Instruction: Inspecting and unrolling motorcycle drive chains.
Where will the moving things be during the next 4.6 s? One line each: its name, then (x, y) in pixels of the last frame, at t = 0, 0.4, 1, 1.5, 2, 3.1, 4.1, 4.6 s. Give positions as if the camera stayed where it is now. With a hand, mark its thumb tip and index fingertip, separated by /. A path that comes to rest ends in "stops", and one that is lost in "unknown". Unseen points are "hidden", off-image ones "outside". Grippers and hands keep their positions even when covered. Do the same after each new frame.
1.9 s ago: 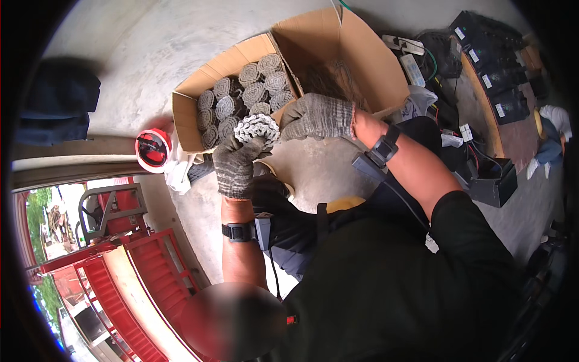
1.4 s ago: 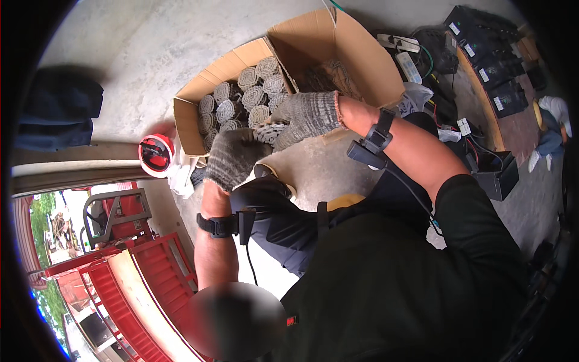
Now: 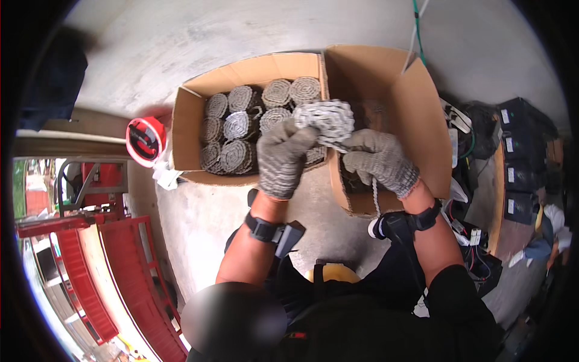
silver coiled drive chain: (324, 120) (313, 139) (324, 159) (326, 127) (305, 125) (327, 137) (316, 143) (325, 154)
left hand: (319, 130)/(318, 134) (300, 144)/(293, 153) (310, 166)/(304, 165) (318, 149)/(308, 159) (294, 139)/(290, 145) (317, 151)/(317, 146) (310, 148)/(305, 146) (317, 163)/(309, 161)
right hand: (353, 156)/(348, 148) (347, 159)/(343, 149) (334, 172)/(343, 169) (336, 145)/(335, 145) (348, 151)/(339, 140) (344, 143)/(342, 140) (350, 159)/(345, 146) (348, 168)/(349, 158)

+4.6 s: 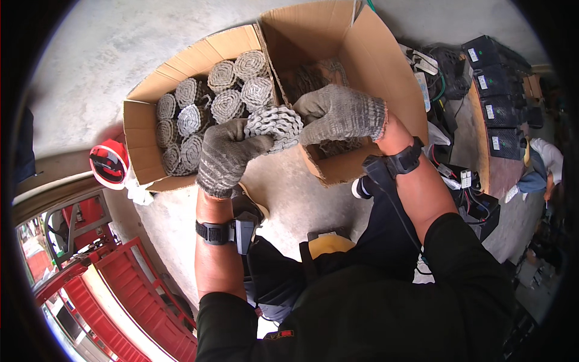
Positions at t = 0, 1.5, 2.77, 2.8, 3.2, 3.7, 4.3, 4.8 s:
silver coiled drive chain: (274, 128) (266, 107) (273, 95) (273, 96) (256, 103) (264, 114) (270, 122) (277, 129)
left hand: (268, 139)/(258, 140) (262, 125)/(259, 119) (275, 120)/(274, 112) (272, 119)/(271, 107) (248, 119)/(248, 105) (253, 128)/(252, 121) (260, 131)/(258, 127) (266, 137)/(262, 134)
right hand: (304, 136)/(303, 124) (302, 127)/(310, 119) (290, 106)/(284, 104) (288, 110)/(282, 106) (298, 119)/(297, 112) (311, 101)/(303, 95) (310, 110)/(297, 94) (308, 104)/(295, 99)

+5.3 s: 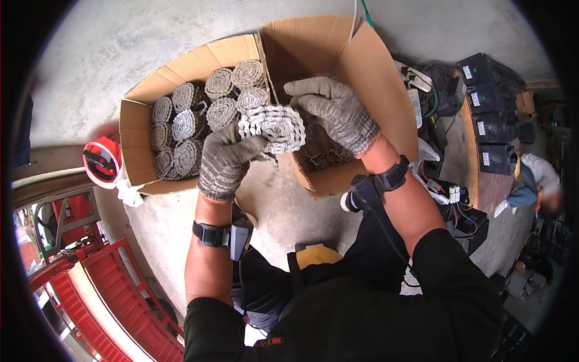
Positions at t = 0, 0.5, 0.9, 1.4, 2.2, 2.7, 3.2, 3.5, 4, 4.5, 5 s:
silver coiled drive chain: (272, 129) (246, 108) (243, 114) (265, 123) (283, 117) (276, 123) (274, 124) (277, 126) (276, 128) (273, 126) (278, 135)
left hand: (265, 140)/(265, 135) (238, 120)/(241, 105) (231, 125)/(235, 117) (252, 134)/(254, 123) (274, 127)/(273, 131) (267, 134)/(265, 137) (261, 135)/(261, 132) (264, 137)/(263, 135) (266, 137)/(263, 141) (264, 131)/(266, 132) (269, 137)/(268, 140)
right hand: (301, 102)/(290, 94) (276, 166)/(280, 152) (303, 127)/(296, 121) (304, 114)/(296, 108) (315, 101)/(309, 89) (300, 101)/(295, 86) (297, 100)/(292, 96) (297, 103)/(288, 96) (295, 108)/(282, 103) (296, 102)/(288, 104) (296, 117)/(289, 115)

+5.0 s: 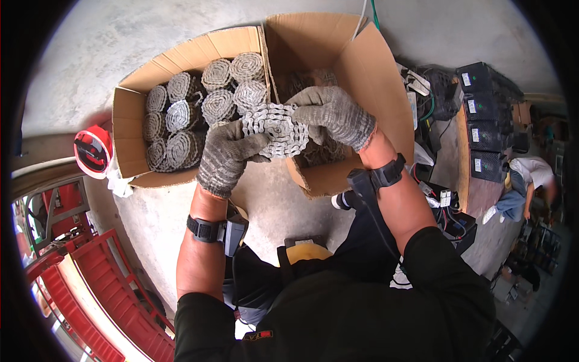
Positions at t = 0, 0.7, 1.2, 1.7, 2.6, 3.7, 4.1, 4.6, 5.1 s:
silver coiled drive chain: (275, 130) (265, 112) (276, 118) (274, 123) (267, 116) (138, 144) (150, 127) (182, 114) (183, 114)
left hand: (266, 132)/(264, 135) (279, 127)/(241, 89) (301, 149)/(260, 88) (298, 152)/(265, 93) (283, 147)/(264, 89) (149, 148)/(134, 128) (157, 140)/(142, 119) (182, 118)/(172, 99) (183, 118)/(178, 96)
right hand: (296, 113)/(288, 110) (284, 114)/(282, 109) (284, 128)/(292, 124) (284, 133)/(296, 131) (285, 126)/(283, 129) (291, 130)/(288, 134) (298, 123)/(294, 129) (305, 124)/(301, 125) (283, 128)/(281, 134)

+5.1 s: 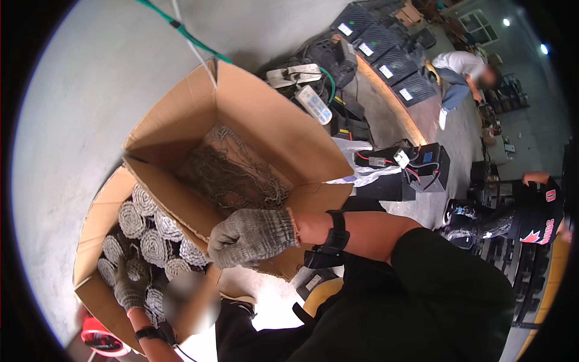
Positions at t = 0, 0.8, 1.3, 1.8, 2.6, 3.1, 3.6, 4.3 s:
left hand: (139, 272)/(121, 257) (147, 279)/(123, 261) (147, 275)/(134, 262) (268, 289)/(258, 279) (278, 270)/(274, 266) (270, 264)/(261, 254) (279, 264)/(247, 239) (260, 229)/(263, 227)
right hand: (216, 263)/(220, 261) (227, 252)/(225, 250) (242, 125)/(238, 135) (267, 178)/(261, 174) (244, 278)/(229, 278) (231, 215)/(212, 213) (228, 231)/(228, 237) (238, 203)/(224, 197)

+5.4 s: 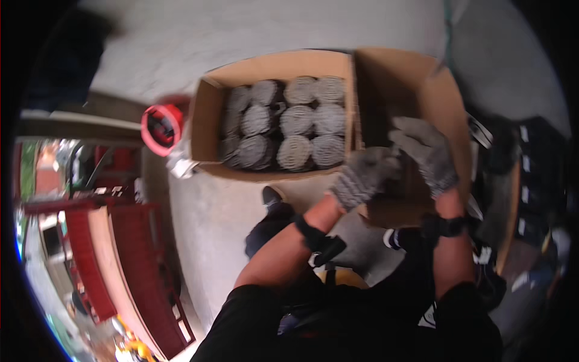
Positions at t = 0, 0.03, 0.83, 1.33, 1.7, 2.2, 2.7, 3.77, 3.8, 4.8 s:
loose metal drive chain: (396, 149) (396, 149) (391, 149) (390, 151) (385, 147) (378, 143) (382, 128) (393, 156) (392, 156) (383, 144)
left hand: (399, 165)/(402, 159) (396, 162)/(399, 158) (385, 159)/(387, 150) (387, 159)/(387, 152) (387, 156)/(392, 158) (384, 154)/(387, 131) (389, 155)/(393, 131) (384, 137)/(390, 150) (385, 137)/(389, 151) (386, 158)/(386, 129)
right hand: (407, 145)/(401, 135) (403, 145)/(398, 134) (400, 151)/(397, 142) (395, 158)/(390, 142) (390, 160)/(383, 144) (403, 135)/(391, 118) (390, 144)/(379, 131) (394, 145)/(390, 128) (393, 147)/(389, 129) (401, 135)/(383, 125)

